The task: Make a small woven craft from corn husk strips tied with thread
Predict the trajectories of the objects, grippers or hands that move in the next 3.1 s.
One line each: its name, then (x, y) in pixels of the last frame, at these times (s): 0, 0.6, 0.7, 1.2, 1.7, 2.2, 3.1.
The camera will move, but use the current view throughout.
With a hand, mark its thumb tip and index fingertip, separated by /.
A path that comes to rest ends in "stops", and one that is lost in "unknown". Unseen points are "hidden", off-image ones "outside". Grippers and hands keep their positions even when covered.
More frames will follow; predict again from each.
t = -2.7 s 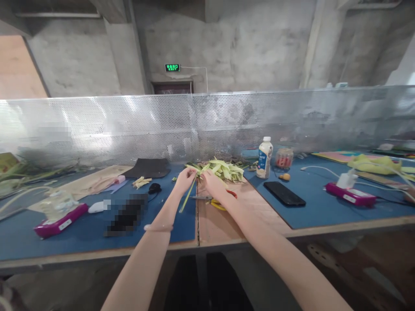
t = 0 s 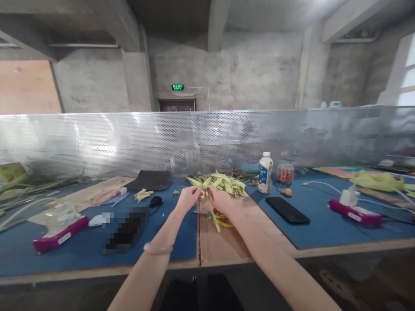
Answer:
left hand: (203, 194)/(202, 190) (196, 184)/(194, 179) (194, 183)/(192, 177) (201, 188)/(201, 181) (202, 189)/(202, 183) (202, 189)/(202, 182) (202, 191)/(202, 186)
right hand: (208, 196)/(209, 191) (206, 194)/(207, 189) (206, 191)/(207, 184) (209, 188)/(206, 178) (209, 189)/(208, 185) (207, 191)/(202, 183) (205, 192)/(202, 186)

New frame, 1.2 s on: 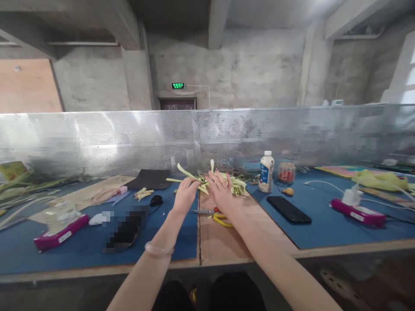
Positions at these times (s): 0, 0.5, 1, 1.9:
right hand: (210, 187)/(206, 177) (209, 188)/(209, 184) (208, 190)/(202, 182) (206, 191)/(203, 185)

